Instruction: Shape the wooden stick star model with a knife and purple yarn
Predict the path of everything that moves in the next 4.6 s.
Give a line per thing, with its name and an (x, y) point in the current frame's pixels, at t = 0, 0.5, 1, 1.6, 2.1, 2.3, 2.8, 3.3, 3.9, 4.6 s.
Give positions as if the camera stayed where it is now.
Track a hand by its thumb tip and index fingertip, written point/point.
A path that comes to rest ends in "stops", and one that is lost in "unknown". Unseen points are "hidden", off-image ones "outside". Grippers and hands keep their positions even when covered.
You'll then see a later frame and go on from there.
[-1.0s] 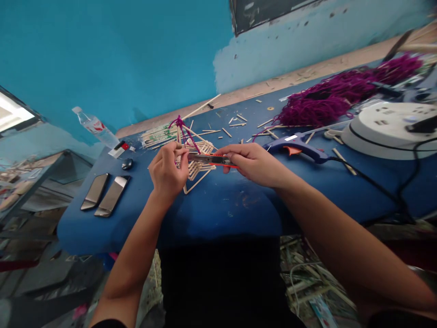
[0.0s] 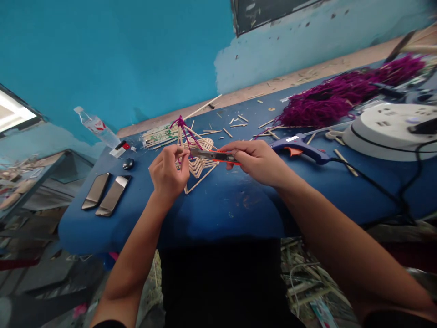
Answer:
orange utility knife: (219, 157) (218, 158) (218, 159) (222, 155) (215, 162) (213, 161) (209, 163) (214, 168) (241, 158) (220, 140)
left hand: (185, 154)/(183, 151) (184, 154)/(183, 151) (184, 154)/(183, 152) (186, 153)/(184, 152) (185, 153)/(183, 152) (185, 153)/(183, 152) (183, 154)/(182, 153) (183, 152)/(181, 152) (158, 166)/(148, 159) (179, 166)/(176, 151)
right hand: (231, 155)/(215, 156) (226, 155)/(212, 157) (231, 157)/(215, 159) (236, 152)/(219, 155) (224, 162)/(209, 155) (224, 161)/(208, 156) (218, 166)/(201, 158) (221, 167)/(205, 164) (243, 163)/(238, 151) (214, 155)/(214, 150)

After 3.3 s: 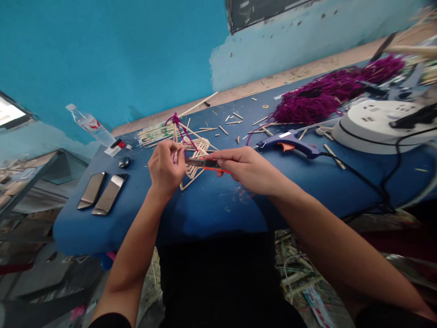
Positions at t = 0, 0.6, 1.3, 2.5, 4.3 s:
orange utility knife: (210, 164) (237, 154) (216, 137) (203, 173) (203, 143)
wooden stick star model with purple yarn: (191, 156) (187, 155) (187, 155) (184, 152) (186, 164)
left hand: (179, 149)/(178, 149) (154, 164)/(145, 156) (176, 163)/(173, 149) (166, 162)/(172, 157) (167, 167)/(168, 159)
right hand: (217, 162)/(201, 160) (239, 158)/(234, 147) (211, 151)/(210, 146) (198, 174)/(196, 170) (193, 156)/(198, 152)

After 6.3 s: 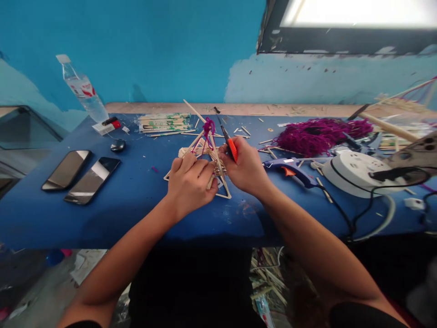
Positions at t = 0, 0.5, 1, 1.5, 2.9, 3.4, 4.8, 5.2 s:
orange utility knife: (231, 148) (245, 145) (250, 154) (239, 173) (240, 148) (239, 150) (223, 140) (224, 144)
left hand: (215, 176)/(214, 168) (213, 173)/(213, 168) (191, 177)/(193, 168) (174, 169)/(177, 165) (201, 175)/(198, 156) (198, 174)/(187, 152) (203, 174)/(184, 146) (204, 173)/(183, 147)
right hand: (220, 154)/(224, 152) (229, 152)/(235, 150) (234, 160)/(238, 159) (223, 176)/(224, 173) (227, 154)/(227, 157) (226, 156)/(227, 159) (204, 157)/(219, 125) (209, 156)/(220, 128)

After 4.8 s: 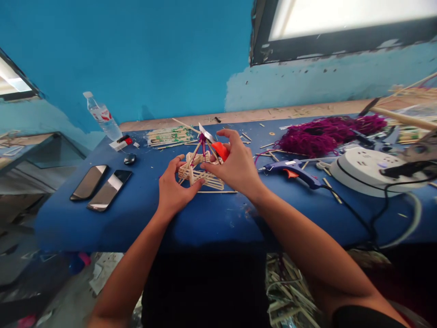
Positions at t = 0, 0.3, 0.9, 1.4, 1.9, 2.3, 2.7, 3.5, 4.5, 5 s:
orange utility knife: (218, 149) (220, 152) (223, 153) (262, 161) (252, 174) (257, 177) (260, 177) (249, 176) (230, 176) (231, 175)
wooden stick star model with purple yarn: (202, 171) (201, 171) (201, 172) (203, 168) (205, 169) (209, 168) (212, 168) (215, 169) (208, 169) (208, 169)
left hand: (204, 180)/(185, 156) (204, 179)/(184, 157) (202, 180)/(184, 159) (193, 179)/(175, 160) (204, 177)/(204, 167) (211, 172)/(219, 157) (208, 171)/(214, 163) (207, 168)/(210, 163) (206, 171)/(203, 166) (204, 171)/(203, 161)
right hand: (202, 164)/(214, 136) (207, 164)/(215, 139) (209, 163)/(217, 142) (243, 164)/(243, 160) (232, 173)/(234, 164) (238, 176)/(238, 170) (242, 177)/(241, 171) (231, 174)/(231, 172) (220, 175)/(217, 176) (221, 174)/(223, 178)

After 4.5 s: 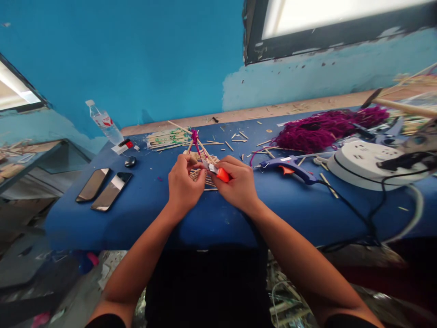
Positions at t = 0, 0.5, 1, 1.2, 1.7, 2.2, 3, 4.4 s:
orange utility knife: (222, 174) (223, 173) (222, 175) (221, 177) (226, 172) (226, 170) (217, 175) (234, 176)
left hand: (199, 170)/(195, 165) (198, 170)/(195, 160) (196, 164)/(197, 159) (194, 166)/(198, 164) (195, 167)/(194, 158) (199, 168)/(192, 155) (193, 165)/(185, 150) (184, 158)/(172, 150)
right hand: (213, 173)/(209, 174) (213, 172)/(214, 176) (212, 176)/(214, 180) (212, 178)/(212, 181) (214, 172)/(215, 177) (214, 171)/(215, 170) (217, 171)/(222, 183) (225, 167)/(239, 182)

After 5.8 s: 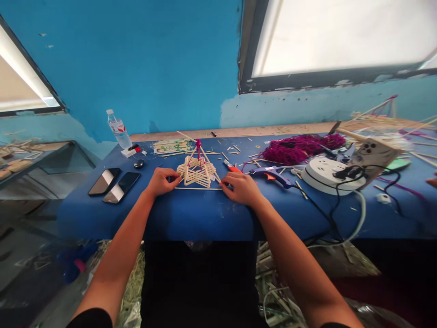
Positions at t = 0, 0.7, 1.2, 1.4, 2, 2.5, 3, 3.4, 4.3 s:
left hand: (182, 179)/(180, 182) (207, 186)/(205, 193) (187, 172)/(188, 174) (191, 171)/(192, 166) (196, 171)/(198, 167) (197, 170)/(199, 167) (198, 170)/(199, 167) (195, 170)/(198, 165) (195, 163)/(198, 158)
right hand: (222, 184)/(221, 187) (218, 163)/(214, 166) (225, 156)/(220, 156) (215, 160)/(209, 161) (206, 164)/(205, 172) (210, 164)/(206, 169) (209, 166)/(201, 171) (208, 168)/(198, 171) (221, 158)/(220, 162)

